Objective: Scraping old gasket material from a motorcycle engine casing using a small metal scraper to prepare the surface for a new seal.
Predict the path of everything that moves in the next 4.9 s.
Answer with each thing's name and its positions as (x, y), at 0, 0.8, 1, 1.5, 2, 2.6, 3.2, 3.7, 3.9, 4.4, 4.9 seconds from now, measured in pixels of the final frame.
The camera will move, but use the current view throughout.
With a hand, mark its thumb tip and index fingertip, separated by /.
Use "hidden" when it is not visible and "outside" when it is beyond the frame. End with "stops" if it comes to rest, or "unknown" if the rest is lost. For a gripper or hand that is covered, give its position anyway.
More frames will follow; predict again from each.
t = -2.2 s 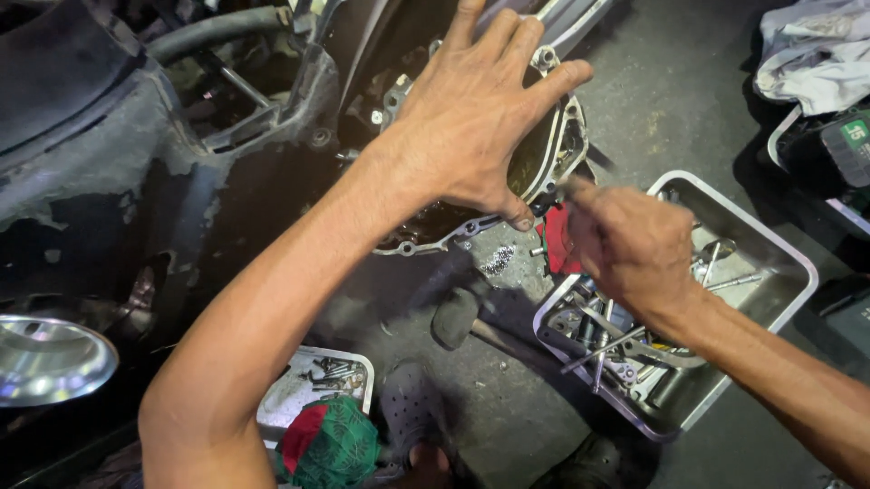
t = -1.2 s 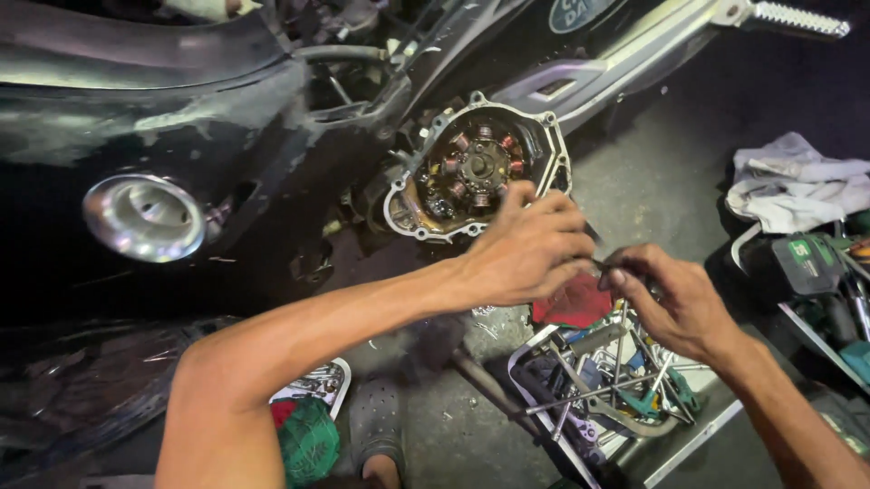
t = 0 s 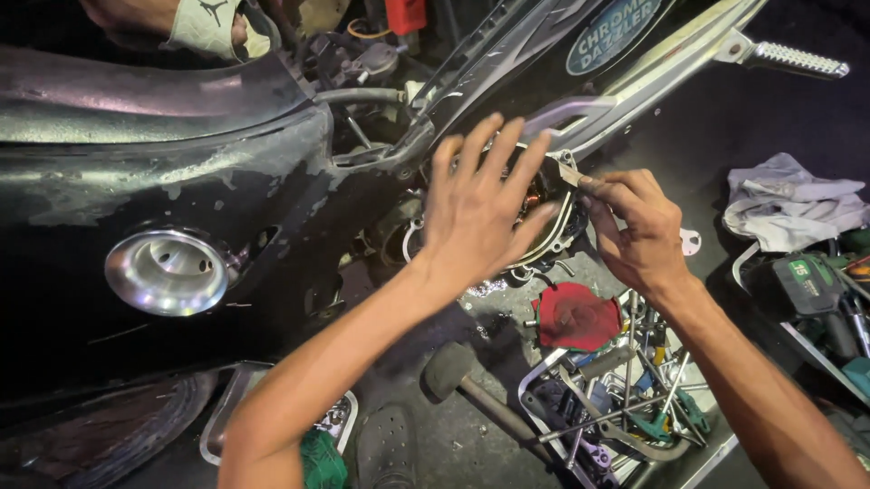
small flat metal scraper blade: (576, 178) (578, 177) (578, 179) (578, 179) (576, 179) (575, 177) (567, 171) (566, 167) (589, 181) (566, 154) (566, 168)
left hand: (548, 210)/(547, 138) (557, 179)/(538, 149) (556, 185)/(539, 147) (558, 184)/(537, 146) (555, 182)/(534, 149) (558, 184)/(537, 149) (550, 178)/(537, 146) (548, 173)/(539, 146) (543, 186)/(545, 138) (530, 185)/(546, 133) (551, 159)/(547, 141)
right hand: (587, 192)/(584, 190) (585, 194)/(587, 201) (586, 195)/(586, 200) (585, 195)/(584, 202) (582, 194)/(584, 200) (584, 193)/(587, 197) (577, 184)/(574, 184) (575, 184)/(575, 185) (589, 184)/(589, 178) (571, 172)/(580, 163) (573, 190)/(579, 174)

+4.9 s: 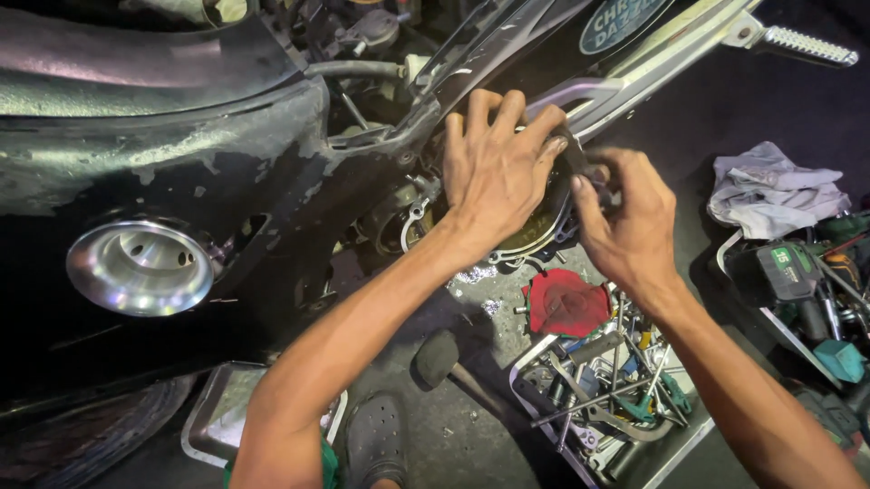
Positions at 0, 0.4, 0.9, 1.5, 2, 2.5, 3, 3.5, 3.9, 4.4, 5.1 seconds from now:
right hand: (581, 179)/(589, 161) (596, 173)/(603, 164) (584, 167)/(608, 181) (583, 194)/(599, 189) (580, 189)/(587, 187) (581, 192)/(583, 188) (583, 192)/(585, 193) (585, 190)/(590, 191) (584, 190)/(587, 191) (586, 186)/(586, 181) (585, 185)/(582, 183)

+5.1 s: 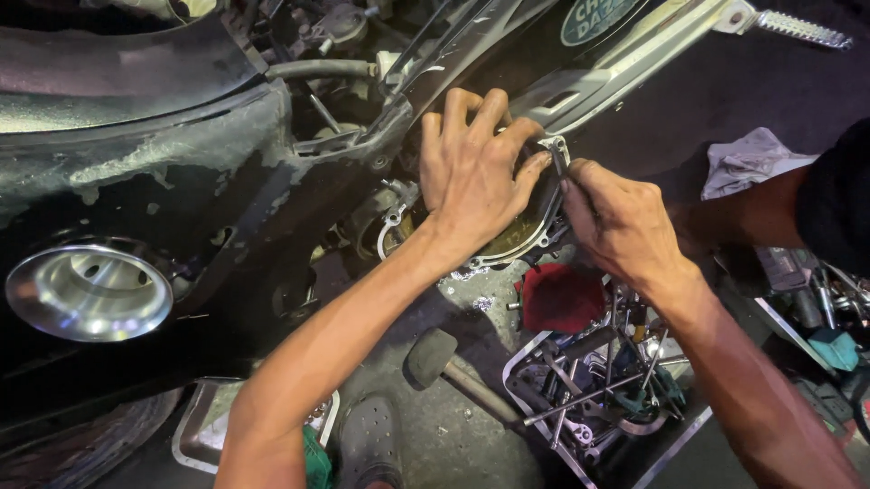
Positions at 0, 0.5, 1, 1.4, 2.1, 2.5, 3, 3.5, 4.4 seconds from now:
small flat metal scraper blade: (560, 160) (558, 160) (553, 160) (553, 159) (555, 164) (561, 163) (548, 213) (531, 275) (440, 174)
engine casing cover with copper stator coils: (474, 197) (473, 197) (475, 196) (474, 197) (473, 197) (476, 198) (484, 200) (473, 208) (450, 208)
left hand: (546, 158)/(532, 134) (545, 157)/(530, 134) (543, 160)/(532, 134) (543, 160)/(532, 134) (537, 167)/(532, 141) (538, 167)/(533, 140) (539, 188)/(555, 142) (512, 294)/(510, 284) (388, 258)/(360, 212)
right hand: (569, 185)/(566, 183) (569, 185)/(567, 184) (568, 186)/(574, 194) (569, 187)/(567, 183) (567, 188)/(564, 189) (572, 190)/(568, 182) (615, 217)/(617, 213) (540, 300)/(537, 296) (450, 186)/(451, 165)

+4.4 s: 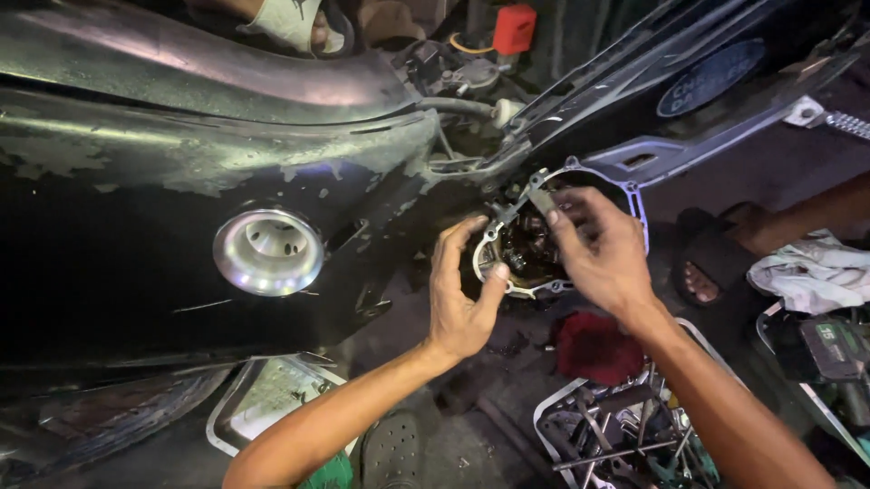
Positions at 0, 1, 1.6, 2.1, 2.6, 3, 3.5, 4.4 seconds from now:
small flat metal scraper blade: (544, 204) (516, 220) (492, 243) (490, 246) (491, 246) (491, 245) (491, 243) (509, 235)
engine casing cover with copper stator coils: (564, 231) (560, 232) (555, 227) (549, 225) (549, 223) (548, 221) (546, 220) (574, 226)
left hand: (502, 266)/(483, 223) (486, 258)/(487, 225) (492, 260)/(488, 229) (483, 254)/(487, 228) stops
right hand: (553, 215)/(554, 198) (532, 237)/(531, 219) (511, 253)/(514, 268) (508, 262)/(511, 265) (514, 265)/(508, 261) (512, 262)/(505, 258) (510, 263)/(503, 253) (535, 263)/(537, 266)

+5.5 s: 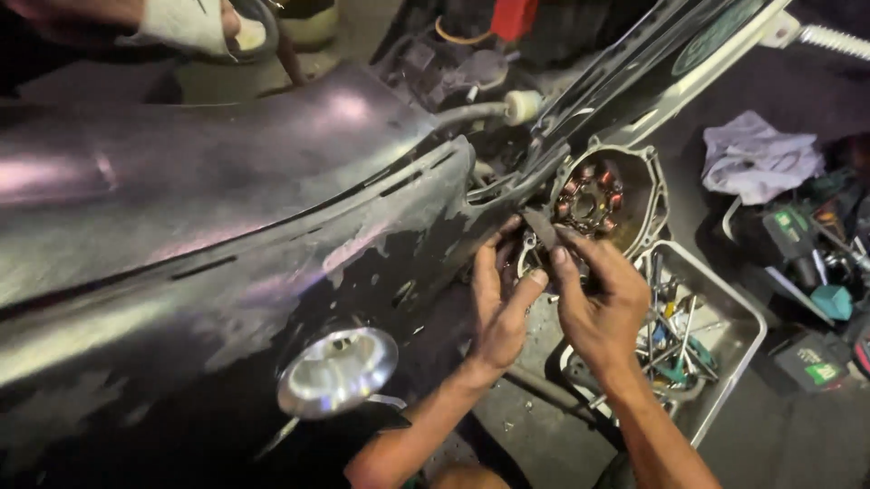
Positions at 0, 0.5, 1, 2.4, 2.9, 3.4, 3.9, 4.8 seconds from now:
left hand: (551, 275)/(517, 223) (549, 261)/(523, 219) (548, 262)/(535, 220) (542, 266)/(523, 209) stops
right hand: (555, 251)/(555, 240) (564, 253)/(562, 251) (563, 257)/(560, 258) (556, 257)/(558, 252) (559, 261)/(558, 259) (565, 257)/(565, 249) (556, 256)/(557, 257) (564, 259)/(564, 250)

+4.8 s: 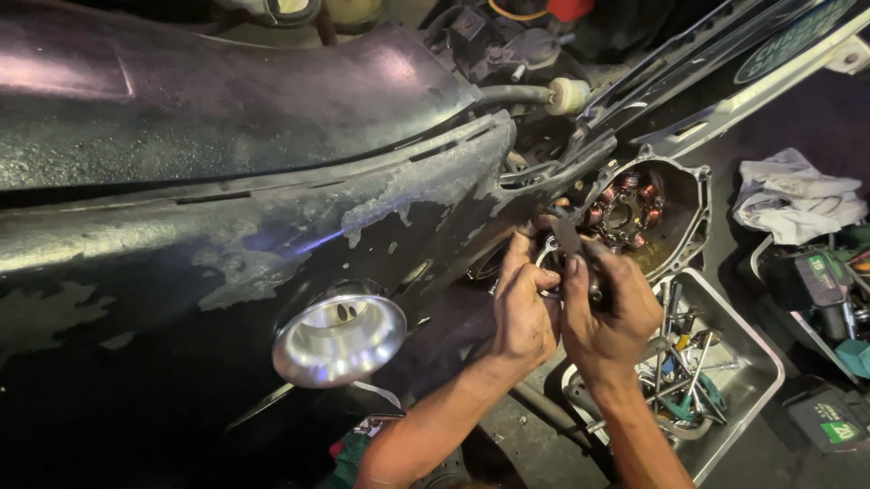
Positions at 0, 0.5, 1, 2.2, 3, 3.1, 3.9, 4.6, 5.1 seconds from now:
right hand: (582, 262)/(582, 253) (572, 259)/(573, 255) (591, 257)/(594, 250) (582, 244)/(584, 239) (585, 245)/(585, 243) (584, 245)/(585, 241) (580, 248)/(579, 244) stops

